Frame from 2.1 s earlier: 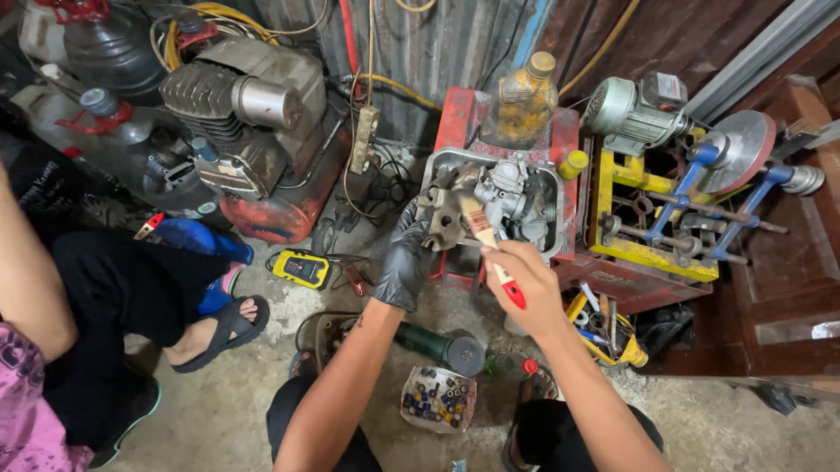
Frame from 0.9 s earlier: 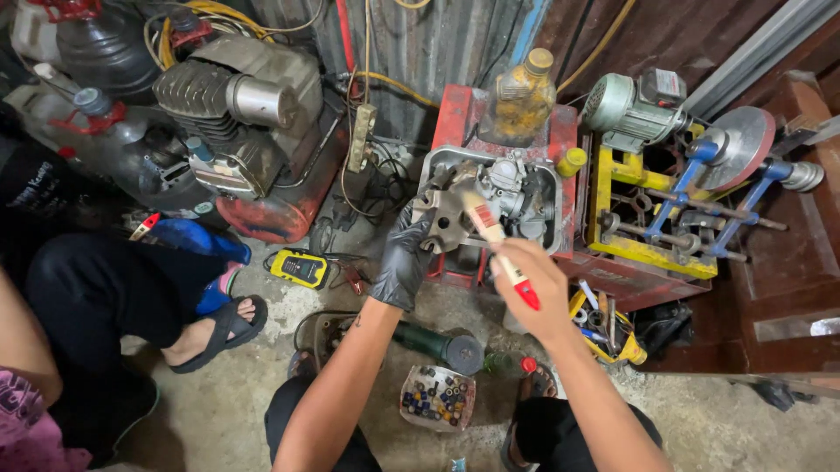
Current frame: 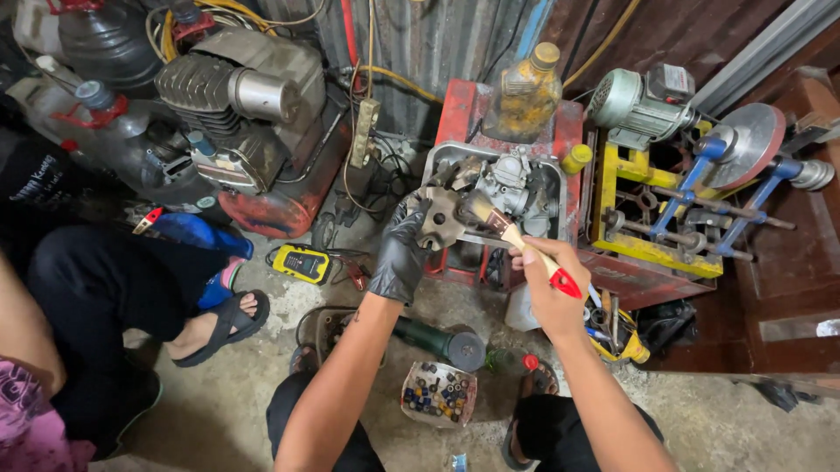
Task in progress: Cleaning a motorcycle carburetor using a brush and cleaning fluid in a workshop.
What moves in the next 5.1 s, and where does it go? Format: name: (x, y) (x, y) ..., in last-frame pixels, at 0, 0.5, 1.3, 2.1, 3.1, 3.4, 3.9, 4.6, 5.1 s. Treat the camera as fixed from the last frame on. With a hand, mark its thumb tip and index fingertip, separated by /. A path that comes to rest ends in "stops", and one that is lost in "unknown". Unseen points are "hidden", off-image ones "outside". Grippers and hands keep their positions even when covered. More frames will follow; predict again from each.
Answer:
paintbrush with red-tipped cream handle: (520, 244) (516, 236) (496, 252) (521, 222) (520, 211) (520, 227) (522, 227) (486, 237) (521, 220)
grey-brown lobed metal engine cover: (437, 219) (437, 213) (447, 218) (448, 206) (461, 211) (444, 193) (442, 191) (443, 179) (440, 177)
left hand: (430, 197)/(428, 189) (426, 195)/(426, 190) (425, 199)/(428, 193) (447, 203)/(442, 196) (462, 210)/(461, 212) (454, 182)/(459, 192) (449, 182)/(457, 190) (442, 181)/(453, 186) (423, 155)/(436, 158)
right hand: (523, 252)/(521, 242) (509, 257)/(509, 243) (494, 271)/(488, 258) (516, 235)/(512, 224) (517, 217)/(517, 199) (525, 225)/(527, 218) (516, 230)/(519, 223) (484, 256)/(481, 242) (517, 231)/(512, 220)

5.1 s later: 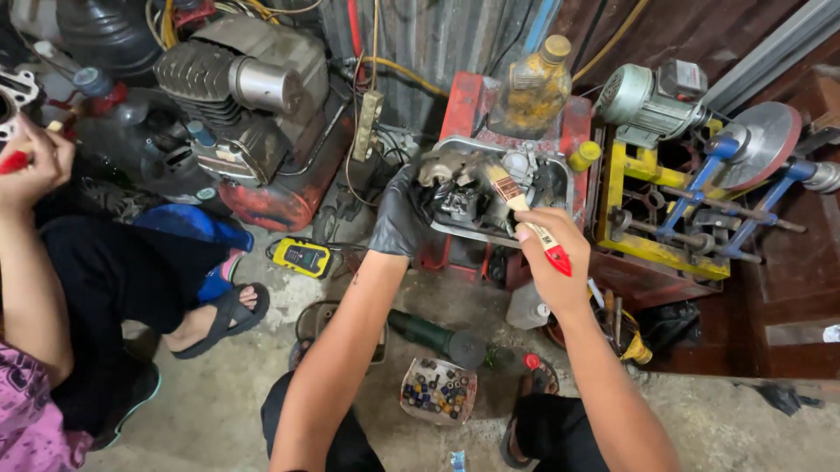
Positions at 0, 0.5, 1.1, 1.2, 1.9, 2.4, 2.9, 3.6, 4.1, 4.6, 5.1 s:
paintbrush with red-tipped cream handle: (525, 216) (542, 204) (555, 203) (560, 202) (530, 227) (507, 229) (484, 243) (489, 246) (504, 237) (529, 223) (528, 253)
grey-brown lobed metal engine cover: (442, 170) (444, 152) (495, 203) (500, 202) (455, 185) (457, 192) (452, 209) (451, 227) (451, 230) (451, 222) (445, 222)
left hand: (425, 148)/(438, 151) (459, 181)/(452, 162) (475, 218)/(474, 186) (474, 214)/(470, 187) (444, 185)/(439, 184) (430, 194)/(426, 181) (423, 196)/(422, 182) (437, 196)/(428, 181) (429, 196)/(430, 181) (423, 195)/(428, 179) (422, 187)/(425, 176)
right hand: (520, 227)/(516, 216) (537, 217)/(535, 203) (568, 212)/(556, 202) (571, 211)/(559, 199) (529, 242)/(531, 215) (504, 249)/(501, 232) (487, 261)/(486, 244) (490, 262)/(488, 248) (500, 253)/(497, 240) (530, 237)/(531, 217) (535, 270)/(520, 261)

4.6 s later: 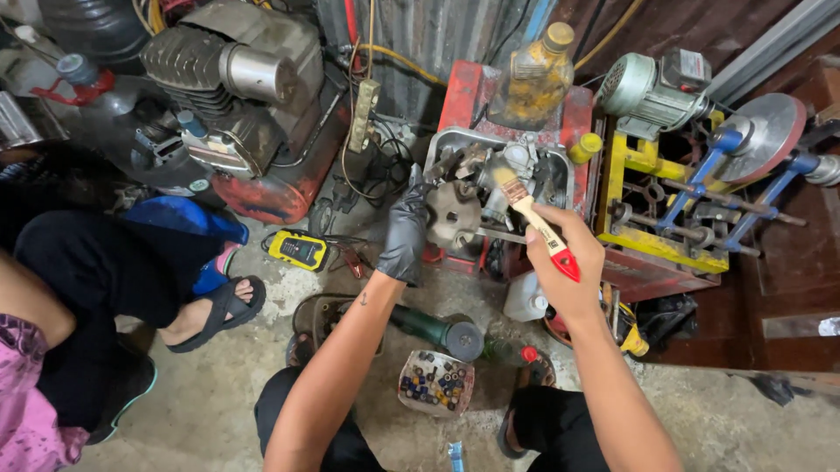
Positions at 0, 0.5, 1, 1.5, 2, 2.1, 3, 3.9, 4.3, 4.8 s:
paintbrush with red-tipped cream handle: (533, 219) (533, 250) (521, 250) (521, 247) (542, 250) (531, 252) (548, 243) (527, 240) (551, 230) (547, 232)
left hand: (423, 189)/(428, 172) (423, 181)/(426, 170) (442, 184)/(438, 189) (434, 198)/(431, 180) (430, 188)/(438, 172) (439, 187)/(442, 168) (435, 194)/(436, 177) (433, 191)/(436, 178) (441, 181)/(431, 182) (447, 175)/(442, 175)
right hand: (534, 233)/(535, 213) (540, 268)/(525, 259) (527, 266)/(512, 262) (527, 265)/(512, 258) (540, 261)/(540, 248) (526, 264)/(528, 252) (544, 247)/(549, 240) (524, 249)/(527, 240) (548, 237)/(550, 228) (547, 238)/(548, 225)

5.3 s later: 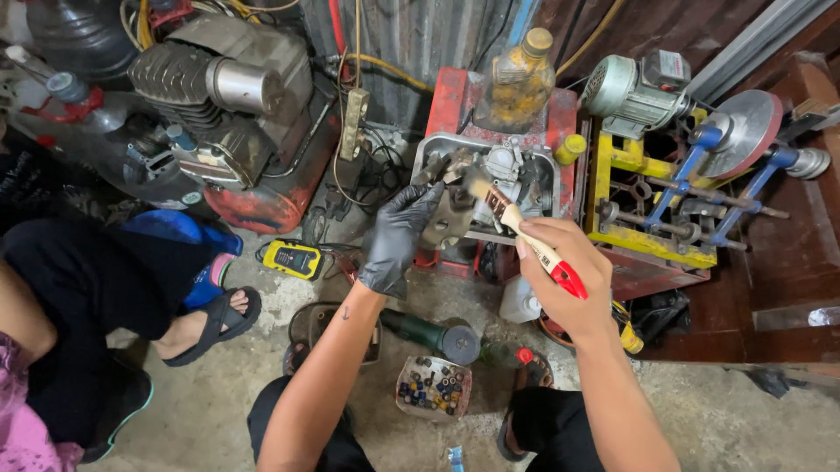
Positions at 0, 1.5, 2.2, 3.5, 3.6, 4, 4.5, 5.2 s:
paintbrush with red-tipped cream handle: (524, 232) (524, 241) (512, 243) (527, 233) (538, 231) (514, 247) (514, 254) (531, 264)
left hand: (447, 191)/(441, 188) (448, 190)/(447, 189) (444, 187)/(443, 182) (451, 189)/(449, 191) (446, 185)/(444, 187) (427, 184)/(429, 193) (434, 183)/(433, 190) (441, 178)/(438, 179)
right hand: (524, 242)/(523, 232) (522, 245)/(526, 237) (511, 249)/(509, 242) (527, 238)/(527, 227) (535, 239)/(534, 226) (523, 262)/(508, 253) (522, 275)/(505, 263) (539, 286)/(516, 273)

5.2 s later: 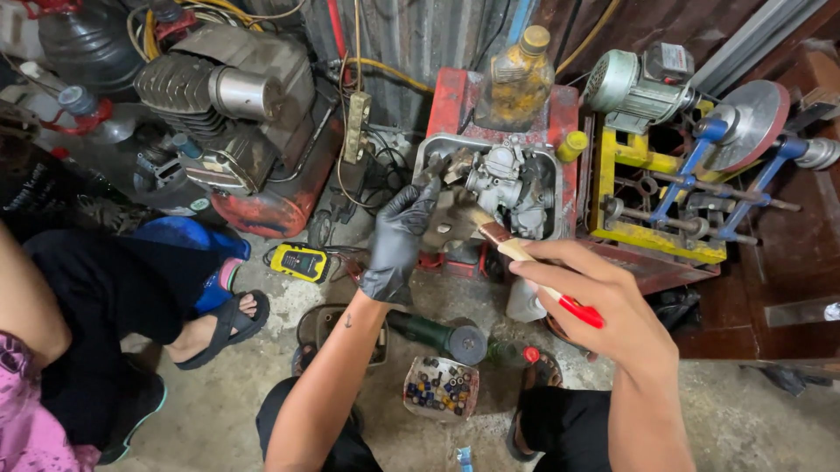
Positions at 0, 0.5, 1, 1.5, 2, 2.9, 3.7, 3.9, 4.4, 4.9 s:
paintbrush with red-tipped cream handle: (530, 264) (517, 258) (517, 251) (543, 227) (551, 228) (521, 255) (516, 261) (503, 255) stops
grey-brown lobed metal engine cover: (448, 220) (447, 222) (438, 213) (443, 216) (446, 216) (440, 212) (426, 205) (426, 205) (430, 206) (436, 207)
left hand: (442, 180)/(438, 181) (435, 186)/(433, 188) (417, 179)/(416, 178) (417, 196)/(420, 188) (431, 182)/(429, 178) (423, 196)/(418, 176) (424, 202)/(417, 186) (426, 205)/(418, 190) (426, 203)/(417, 190) (431, 208)/(422, 197)
right hand: (539, 285)/(515, 273) (523, 282)/(506, 269) (514, 263)/(512, 250) (544, 234)/(544, 221) (550, 231)/(550, 220) (516, 259)/(517, 252) (511, 268)/(511, 259) (500, 262)/(501, 254) (499, 258)/(509, 254) (494, 255)/(506, 254)

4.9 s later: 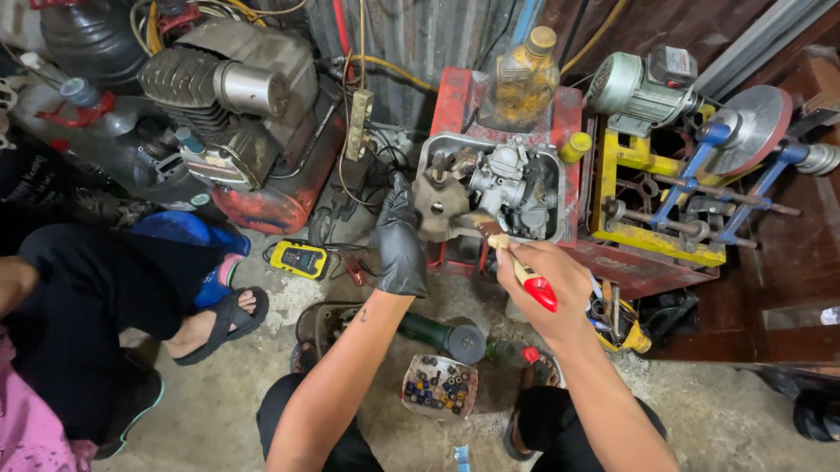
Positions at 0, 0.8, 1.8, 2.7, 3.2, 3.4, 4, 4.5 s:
paintbrush with red-tipped cream handle: (509, 256) (549, 244) (530, 246) (511, 246) (527, 237) (535, 235) (539, 220) (536, 222)
grey-brown lobed metal engine cover: (437, 206) (431, 202) (433, 203) (442, 190) (442, 189) (441, 185) (443, 172) (450, 178)
left hand: (433, 207)/(424, 195) (430, 200)/(421, 192) (429, 197)/(422, 194) (426, 186)/(421, 188) (424, 179)/(421, 184) (420, 178)/(417, 184) (420, 177)/(418, 181) (425, 175)/(420, 176)
right hand: (499, 253)/(510, 252) (544, 244)/(553, 246) (520, 248)/(524, 247) (506, 250)/(508, 247) (522, 242)/(521, 239) (533, 235)/(535, 229) (539, 219)/(542, 211) (532, 221)/(537, 211)

